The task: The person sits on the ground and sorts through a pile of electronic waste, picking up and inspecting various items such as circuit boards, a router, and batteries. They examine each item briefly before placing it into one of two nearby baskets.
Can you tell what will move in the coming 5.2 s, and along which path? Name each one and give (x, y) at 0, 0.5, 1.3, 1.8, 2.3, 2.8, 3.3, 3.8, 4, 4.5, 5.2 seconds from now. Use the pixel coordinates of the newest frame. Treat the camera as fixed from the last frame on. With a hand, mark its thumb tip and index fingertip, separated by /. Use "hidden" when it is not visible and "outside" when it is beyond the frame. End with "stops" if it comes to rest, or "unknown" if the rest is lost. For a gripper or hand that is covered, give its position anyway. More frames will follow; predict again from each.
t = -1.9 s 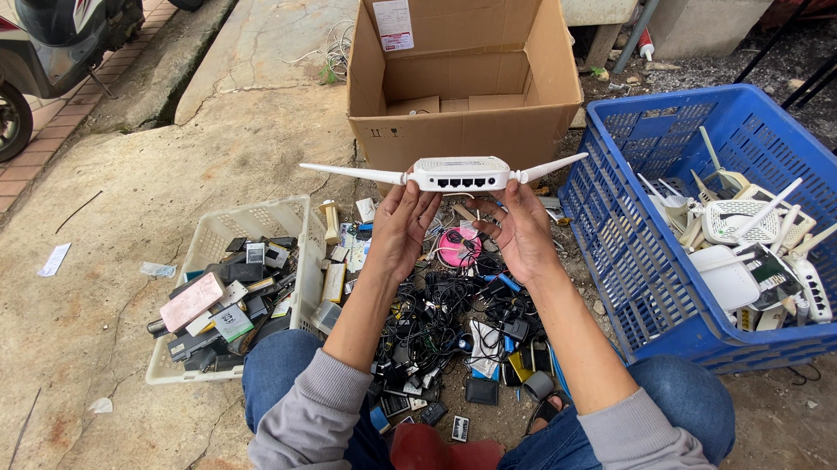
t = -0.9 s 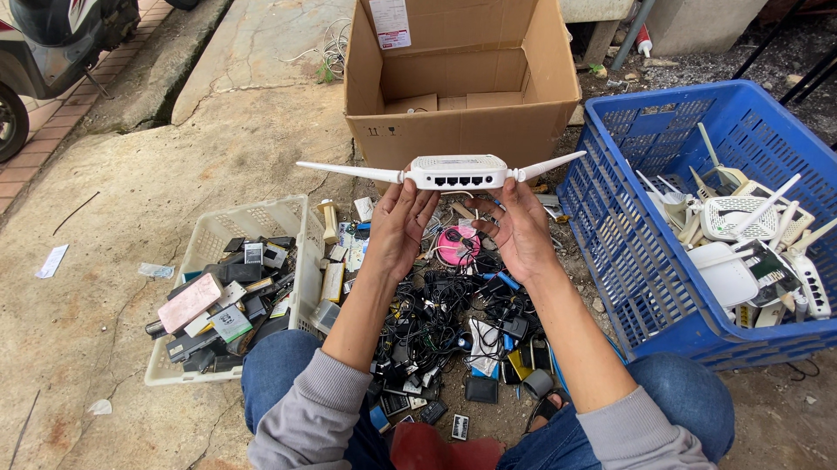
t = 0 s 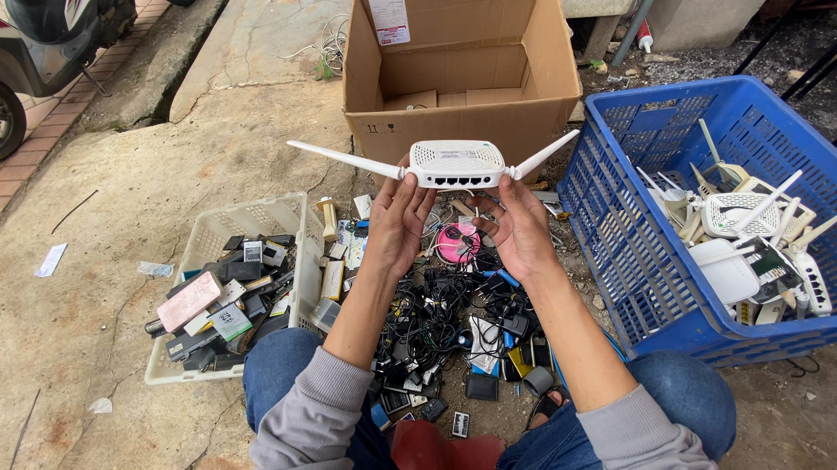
left hand: (413, 177)/(413, 157) (413, 182)/(413, 154) (415, 189)/(378, 155) (418, 193)/(385, 146) (429, 197)/(408, 162) (424, 193)/(404, 151) (419, 196)/(411, 163) (414, 188)/(405, 159) (414, 189)/(404, 159) (414, 190)/(403, 159) (421, 186)/(415, 166)
right hand: (507, 178)/(492, 170) (501, 179)/(499, 159) (494, 184)/(499, 158) (489, 192)/(511, 154) (496, 190)/(530, 147) (485, 199)/(541, 146) (478, 205)/(523, 140) (500, 181)/(506, 155) (499, 182)/(505, 156) (498, 186)/(507, 156) (507, 184)/(517, 160)

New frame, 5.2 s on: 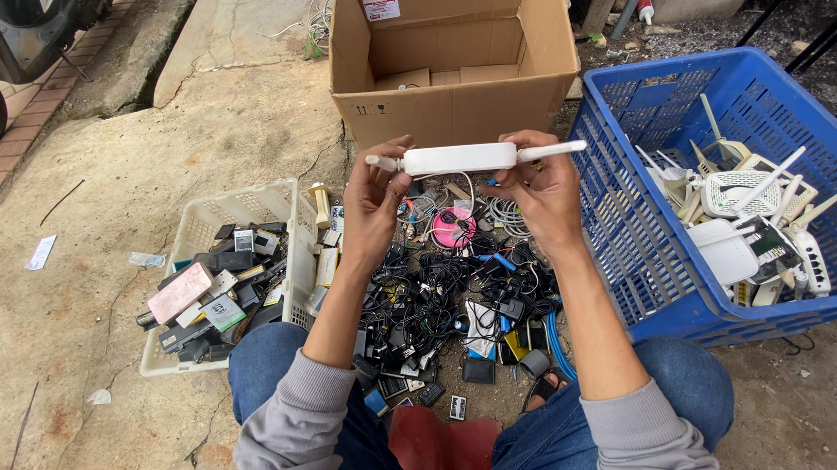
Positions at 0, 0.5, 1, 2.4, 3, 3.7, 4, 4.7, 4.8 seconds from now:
white router with two antennas: (459, 158) (442, 153) (451, 147) (453, 179) (459, 228) (448, 228) (424, 231) (461, 255) (463, 257)
left hand: (409, 172)/(401, 151) (361, 173)/(373, 110) (401, 170)/(391, 136) (401, 195)/(399, 170) (403, 246)/(402, 222) (392, 246)/(393, 225) (369, 249)/(376, 229) (400, 257)/(395, 235) (403, 257)/(399, 242)
right hand: (499, 168)/(510, 142) (490, 175)/(497, 130) (511, 167)/(524, 123) (505, 194)/(505, 163) (519, 245)/(540, 227) (515, 254)/(532, 228) (497, 262)/(509, 232) (500, 263)/(507, 236) (509, 259)/(507, 240)

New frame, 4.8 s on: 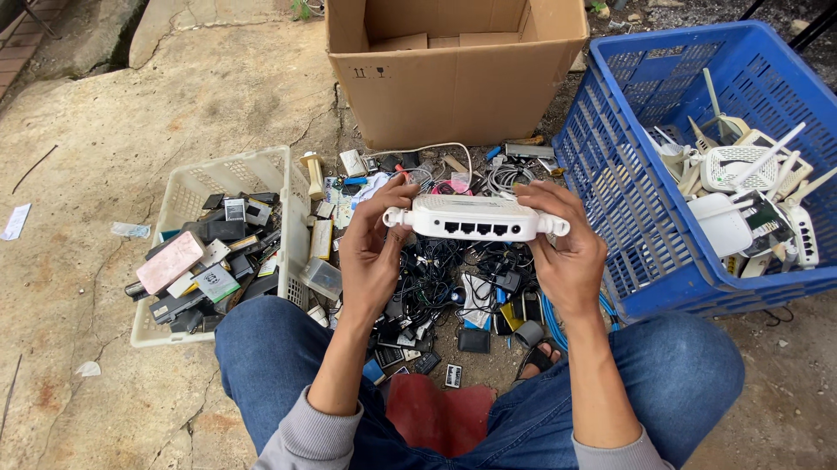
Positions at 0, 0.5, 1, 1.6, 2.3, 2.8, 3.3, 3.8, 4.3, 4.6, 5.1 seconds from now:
white router with two antennas: (473, 218) (477, 219) (474, 218) (460, 195) (459, 193) (459, 196) (451, 194) (567, 170) (755, 187) (766, 177) (698, 166)
left hand: (412, 218)/(409, 202) (418, 220)/(416, 206) (413, 223)/(411, 208) (402, 223)/(393, 178) (408, 221)/(376, 173) (406, 222)/(377, 175) (398, 222)/(368, 174) (503, 192)/(481, 130) (702, 178)/(701, 143) (730, 156)/(741, 129) (693, 134)/(698, 108)
right hand: (517, 222)/(518, 201) (533, 219)/(529, 201) (530, 219)/(525, 202) (523, 236)/(521, 173) (513, 221)/(532, 182) (510, 228)/(532, 180) (503, 228)/(526, 173) (610, 211)/(657, 167) (783, 215)/(830, 209) (807, 209)/(818, 211) (777, 200)/(773, 200)

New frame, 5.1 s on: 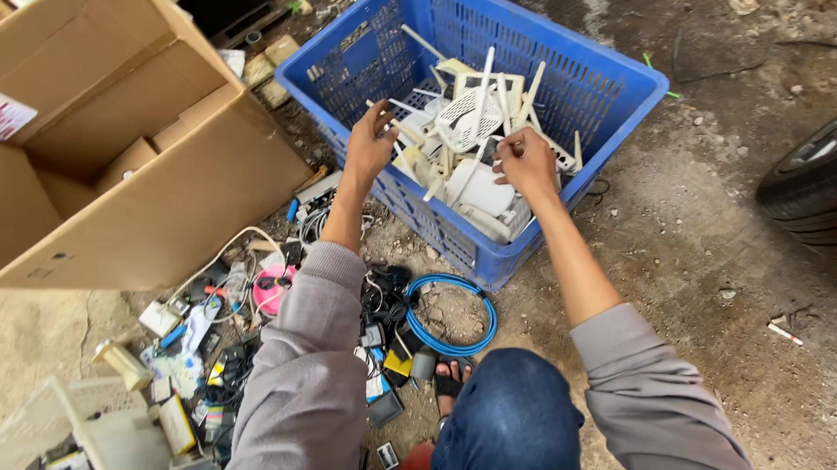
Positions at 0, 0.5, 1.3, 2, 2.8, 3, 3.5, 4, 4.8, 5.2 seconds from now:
blue Wellcomm phone battery: (375, 389) (375, 389) (375, 389) (384, 392) (244, 405) (169, 412) outside outside outside outside
left hand: (396, 129)/(385, 100) (274, 160)/(264, 132) (128, 406)/(114, 385) (246, 438)/(241, 422) (205, 417)/(229, 399) (145, 432)/(154, 406) outside outside outside outside
right hand: (501, 145)/(501, 144) (433, 123)/(433, 126) (337, 313)/(341, 310) (385, 399)/(398, 377) (249, 417)/(262, 403) (182, 415)/(194, 399) outside outside outside outside

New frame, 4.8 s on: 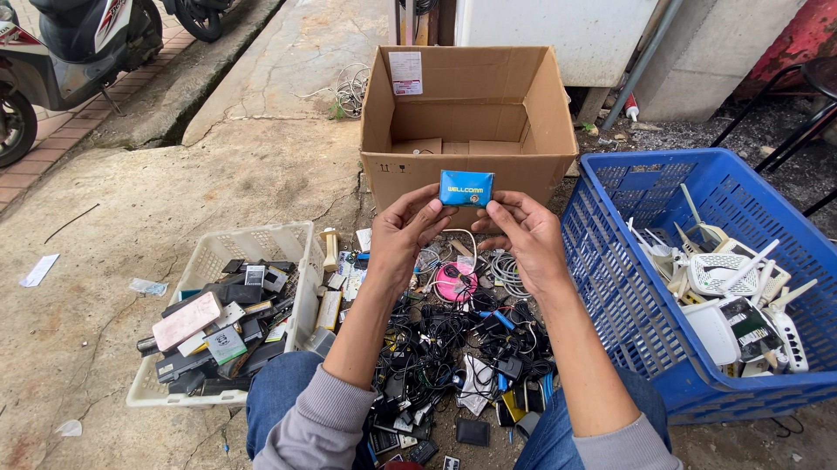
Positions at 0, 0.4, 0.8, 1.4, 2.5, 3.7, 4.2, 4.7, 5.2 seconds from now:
blue Wellcomm phone battery: (466, 188) (465, 192) (470, 207) (475, 258) (473, 267) (464, 264) (472, 266) stops
left hand: (441, 202)/(439, 184) (437, 203)/(437, 189) (442, 220)/(442, 205) (446, 270)/(447, 255) (445, 279)/(445, 265) (456, 279)/(441, 241) (467, 292)/(438, 255) stops
right hand: (490, 204)/(488, 196) (491, 207)/(488, 199) (496, 222)/(493, 214) (502, 279)/(499, 268) (502, 286)/(497, 275) (497, 291)/(499, 261) (509, 286)/(510, 267) stops

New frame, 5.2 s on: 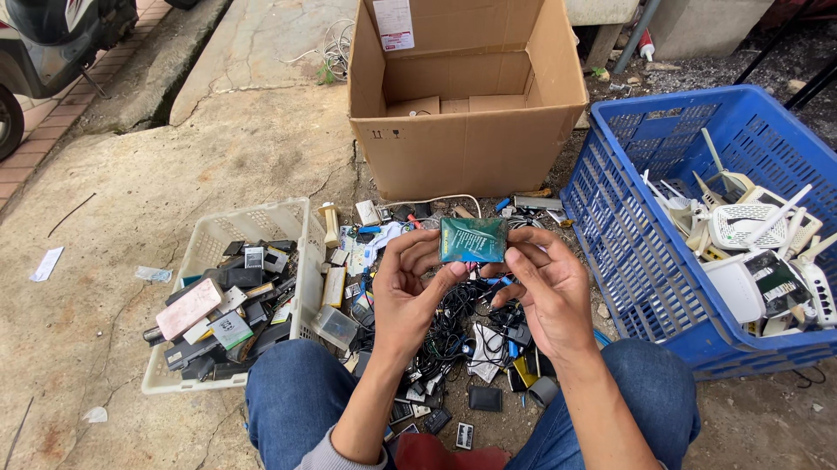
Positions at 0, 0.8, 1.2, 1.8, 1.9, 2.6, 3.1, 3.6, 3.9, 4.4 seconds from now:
blue Wellcomm phone battery: (472, 240) (472, 241) (473, 247) (470, 255) (471, 255) (472, 256) (539, 243) (810, 234) outside (776, 294)
left hand: (459, 265)/(433, 232) (460, 269)/(433, 235) (451, 257)/(454, 234) (445, 254)/(469, 235) (443, 253)/(468, 234) (446, 255)/(468, 239) (516, 249)/(527, 224) (824, 239)/(831, 210) (819, 242)/outside (775, 224)/(790, 216)
right hand: (513, 255)/(513, 237) (513, 258)/(513, 239) (510, 263)/(502, 236) (496, 266)/(497, 252) (496, 267)/(497, 253) (494, 267)/(495, 249) (581, 252)/(582, 247) outside outside outside

